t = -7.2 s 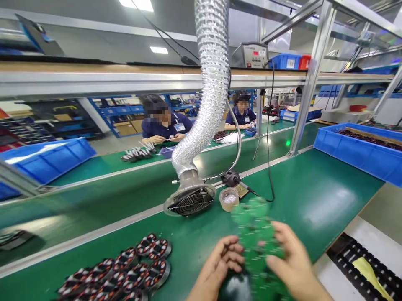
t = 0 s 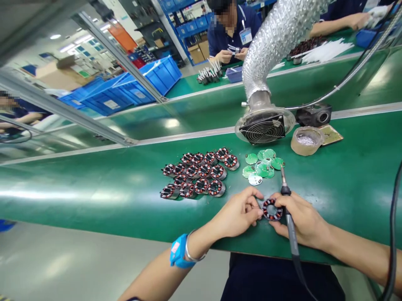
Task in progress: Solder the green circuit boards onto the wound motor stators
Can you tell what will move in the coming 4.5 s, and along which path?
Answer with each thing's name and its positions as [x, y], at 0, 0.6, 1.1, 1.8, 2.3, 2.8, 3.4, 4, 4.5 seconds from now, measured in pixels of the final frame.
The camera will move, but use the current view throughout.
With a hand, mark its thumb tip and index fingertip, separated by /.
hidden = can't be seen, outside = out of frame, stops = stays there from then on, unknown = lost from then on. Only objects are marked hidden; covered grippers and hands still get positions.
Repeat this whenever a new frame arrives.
soldering iron: [288, 213] [291, 210] [291, 209] [296, 204] [295, 206] [296, 203] [292, 203] [287, 210] [325, 249]
wound motor stator: [272, 209] [274, 205] [274, 204] [275, 204] [273, 204] stops
round green circuit board: [255, 179] [255, 179] [255, 179] [251, 174] [278, 203] [277, 202] [275, 200] [273, 196] [276, 200]
left hand: [262, 214]/[261, 202] [266, 211]/[258, 218] [256, 197]/[249, 208] [251, 181]/[249, 181] [256, 193]/[262, 191] [264, 203]/[270, 202] [276, 212]/[272, 209] [268, 206]/[268, 206] [268, 204]/[270, 207]
right hand: [278, 217]/[276, 209] [277, 213]/[278, 205] [278, 212]/[277, 206] [277, 213]/[279, 198] [283, 212]/[276, 201] [281, 212]/[273, 194] [279, 211]/[273, 193] [283, 207]/[269, 206] [317, 242]/[299, 224]

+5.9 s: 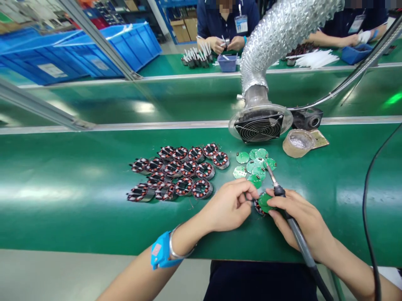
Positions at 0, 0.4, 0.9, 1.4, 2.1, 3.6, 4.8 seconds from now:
soldering iron: [289, 216] [289, 215] [292, 217] [298, 223] [335, 255] [293, 212] [287, 198]
left hand: [249, 206]/[258, 205] [253, 211]/[255, 209] [270, 212]/[264, 206] [264, 210]/[265, 213] [268, 209]/[268, 209] [266, 222]/[269, 221] [273, 208]/[263, 208]
right hand: [276, 209]/[267, 205] [275, 209]/[268, 203] [278, 209]/[272, 206] [288, 216]/[275, 216] [319, 243]/[305, 236] [279, 207]/[269, 199] [274, 197]/[264, 189]

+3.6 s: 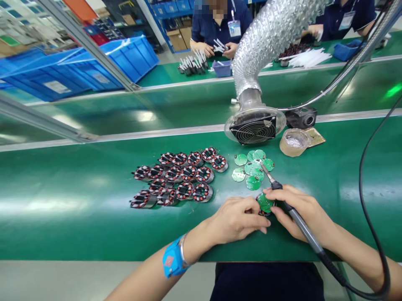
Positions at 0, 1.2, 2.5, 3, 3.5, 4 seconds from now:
soldering iron: [290, 211] [284, 198] [308, 242] [308, 246] [323, 175] [290, 202]
left hand: [265, 222]/[268, 221] [271, 208]/[262, 209] [261, 202]/[261, 204] [262, 202]/[261, 204] [262, 201]/[260, 204] [260, 210]/[262, 198]
right hand: [278, 207]/[266, 199] [271, 197]/[261, 189] [297, 231]/[282, 223] [298, 233]/[282, 227] [307, 166]/[303, 154] [271, 196]/[264, 198]

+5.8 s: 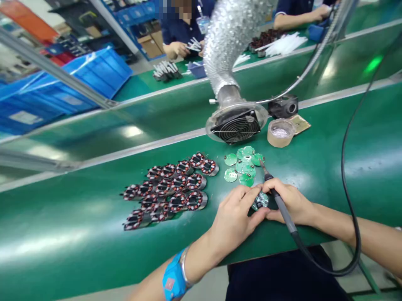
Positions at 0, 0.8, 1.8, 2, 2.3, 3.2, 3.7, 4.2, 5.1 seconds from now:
soldering iron: [278, 199] [273, 207] [282, 203] [280, 205] [278, 185] [276, 187] [284, 180] [287, 188] [281, 189]
wound motor stator: [259, 201] [259, 204] [261, 202] [258, 214] [257, 220] stops
round green circuit board: [260, 200] [260, 201] [261, 200] [258, 212] [257, 219] stops
wound motor stator: [197, 201] [197, 201] [197, 201] [197, 200] [238, 192] [259, 191] [258, 179] [265, 190] [262, 191]
left hand: [264, 208]/[262, 188] [270, 209]/[259, 190] [218, 206]/[221, 193] [201, 208]/[202, 194] [235, 208]/[241, 197] [239, 179]/[238, 182] [258, 195]/[250, 196] [240, 197]/[236, 198] [250, 181]/[245, 176]
right hand: [265, 211]/[264, 194] [268, 212]/[260, 192] [264, 210]/[265, 192] [266, 224]/[265, 200] [265, 190]/[263, 179] [267, 199]/[259, 182] [257, 191]/[267, 172] [270, 200]/[271, 186] [270, 199]/[267, 187]

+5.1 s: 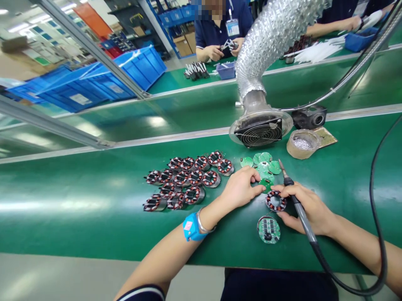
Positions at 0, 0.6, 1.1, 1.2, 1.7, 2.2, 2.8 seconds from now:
soldering iron: [296, 203] [305, 204] [298, 207] [299, 205] [307, 208] [292, 210] [330, 253]
round green circuit board: [266, 184] [278, 197] [277, 201] [277, 202] [280, 199] [274, 203] [276, 200]
left hand: [264, 188]/[259, 183] [262, 185]/[265, 171] [268, 209]/[272, 190] [267, 206]/[270, 192] [282, 210]/[274, 208] [276, 205]/[270, 203] [274, 204]/[273, 206]
right hand: [283, 211]/[282, 199] [283, 208]/[282, 199] [279, 211]/[280, 196] [280, 212]/[279, 196] [286, 206]/[282, 198] [282, 206]/[269, 201] [321, 248]/[301, 225]

